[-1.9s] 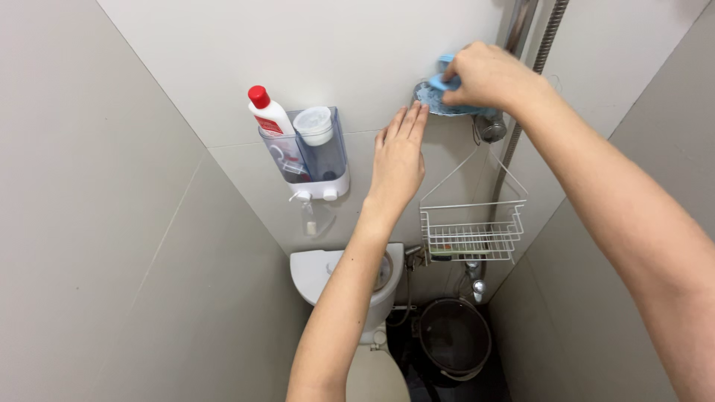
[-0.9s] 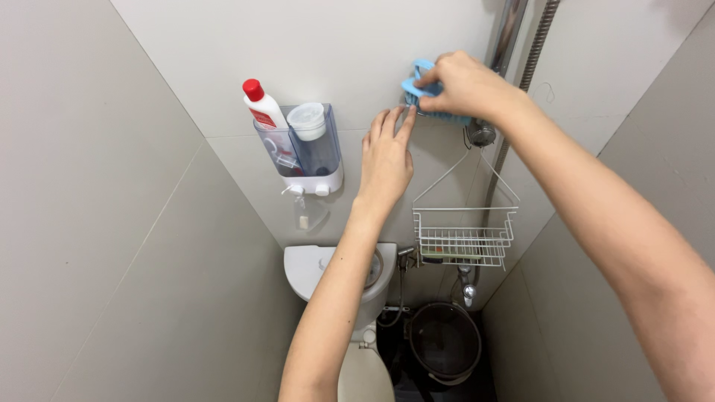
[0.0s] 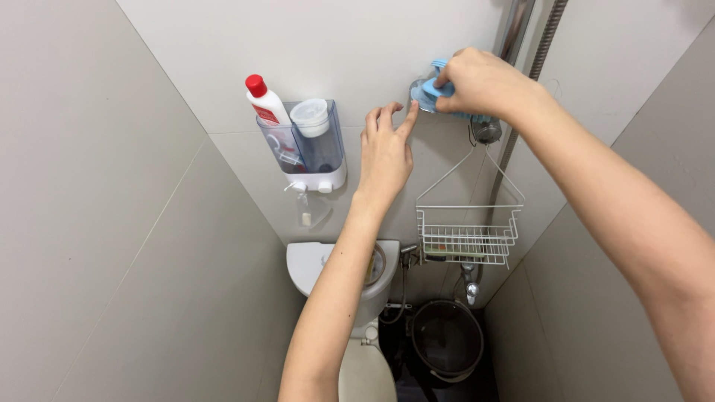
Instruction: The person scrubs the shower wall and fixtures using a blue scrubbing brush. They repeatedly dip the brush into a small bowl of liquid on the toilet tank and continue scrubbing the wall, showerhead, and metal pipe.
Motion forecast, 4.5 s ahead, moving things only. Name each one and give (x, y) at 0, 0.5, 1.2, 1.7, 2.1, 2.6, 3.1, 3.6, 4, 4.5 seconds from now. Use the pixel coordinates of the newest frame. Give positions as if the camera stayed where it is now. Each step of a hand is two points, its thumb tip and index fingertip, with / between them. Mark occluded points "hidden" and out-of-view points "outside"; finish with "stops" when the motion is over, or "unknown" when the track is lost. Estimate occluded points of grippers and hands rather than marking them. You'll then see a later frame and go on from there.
blue scrubbing brush: (449, 92) (452, 95) (472, 94) (458, 90) (452, 89) (462, 91) (461, 95) (455, 101) (440, 104) (439, 102)
right hand: (441, 106)/(439, 83) (447, 103)/(453, 87) (465, 107)/(467, 86) (457, 101)/(461, 85) (444, 95)/(447, 74) (459, 106)/(460, 85) (460, 112)/(465, 96) (455, 113)/(461, 97) (442, 128)/(439, 105) (444, 126)/(440, 103)

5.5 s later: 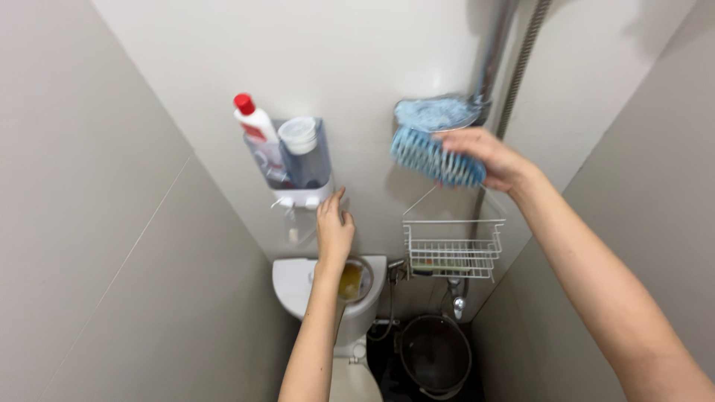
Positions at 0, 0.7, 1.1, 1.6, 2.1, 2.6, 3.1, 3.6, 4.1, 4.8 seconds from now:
blue scrubbing brush: (437, 157) (350, 277) (352, 278) (351, 210) (447, 89) (431, 113) (447, 114) (447, 116) (437, 107) (423, 115)
left hand: (343, 214)/(341, 189) (328, 269)/(329, 254) (334, 287)/(338, 275) (342, 257)/(337, 245) (360, 240)/(359, 225) (364, 237)/(363, 220) (390, 158)/(392, 114) stops
right hand: (440, 148)/(423, 145) (363, 293)/(349, 279) (358, 280)/(346, 282) (363, 214)/(352, 214) (469, 78)/(436, 72) (451, 113)/(426, 105) (473, 119)/(451, 112) (466, 118)/(450, 115) (452, 111)/(437, 107) (448, 122)/(427, 112)

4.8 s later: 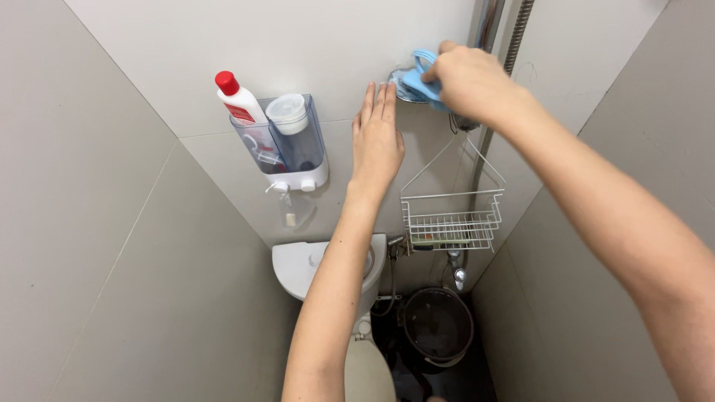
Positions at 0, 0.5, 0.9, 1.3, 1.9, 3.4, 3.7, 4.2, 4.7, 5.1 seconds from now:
blue scrubbing brush: (422, 82) (411, 79) (415, 67) (443, 75) (423, 70) (452, 74) (446, 68) (451, 79) (445, 77) (438, 68)
right hand: (450, 87)/(426, 78) (434, 88)/(412, 75) (437, 75)/(417, 63) (466, 78)/(448, 73) (438, 79)/(426, 76) (470, 73)/(469, 71) (465, 68)/(466, 65) (476, 79)/(454, 77) (466, 81)/(450, 79) (456, 74)/(445, 74)

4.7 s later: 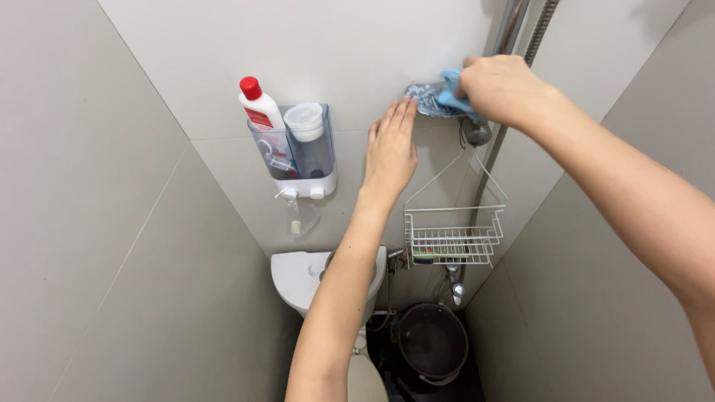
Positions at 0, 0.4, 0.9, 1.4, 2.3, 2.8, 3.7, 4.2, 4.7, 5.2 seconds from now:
blue scrubbing brush: (456, 94) (450, 86) (459, 82) (501, 106) (509, 93) (501, 135) (497, 142) (487, 163) (476, 151) (481, 136)
right hand: (477, 99)/(461, 97) (467, 91)/(456, 91) (480, 97)/(480, 92) (514, 126)/(500, 96) (515, 117)/(507, 85) (509, 159)/(504, 121) (495, 156)/(498, 127) (491, 179)/(484, 148) (481, 180)/(468, 155) (486, 164)/(473, 143)

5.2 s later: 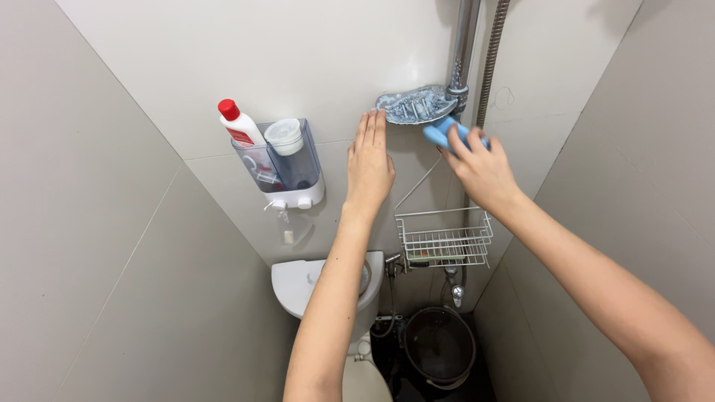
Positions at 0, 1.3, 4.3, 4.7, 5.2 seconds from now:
blue scrubbing brush: (452, 136) (474, 70) hidden hidden hidden
left hand: (378, 154)/(377, 110) (415, 134)/(398, 102) (460, 30)/outside (446, 45)/outside (408, 69)/(404, 1)
right hand: (460, 163)/(445, 144) (465, 107)/(469, 64) unknown

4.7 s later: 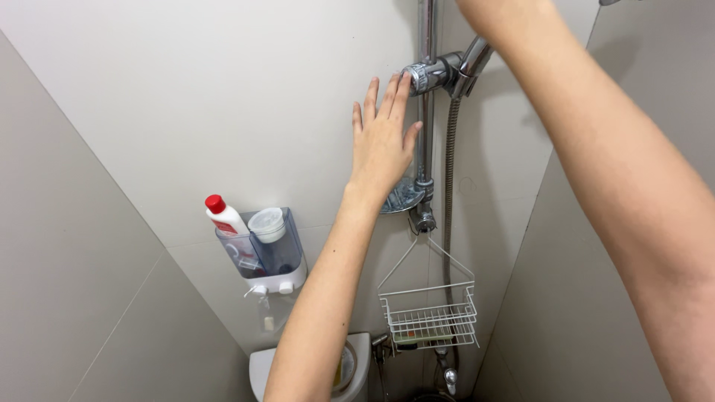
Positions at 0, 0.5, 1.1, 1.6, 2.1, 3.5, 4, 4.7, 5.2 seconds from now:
blue scrubbing brush: hidden hidden (437, 20) (431, 67) (441, 75) (419, 133) (446, 155) (353, 245) (333, 319)
left hand: (415, 126)/(403, 76) (383, 146)/(375, 93) (378, 148)/(369, 99) (384, 154)/(376, 106) (379, 166)/(369, 120) (419, 131)/(395, 110) (434, 150)/(427, 125) (339, 254)/(333, 228) (318, 325)/(316, 311)

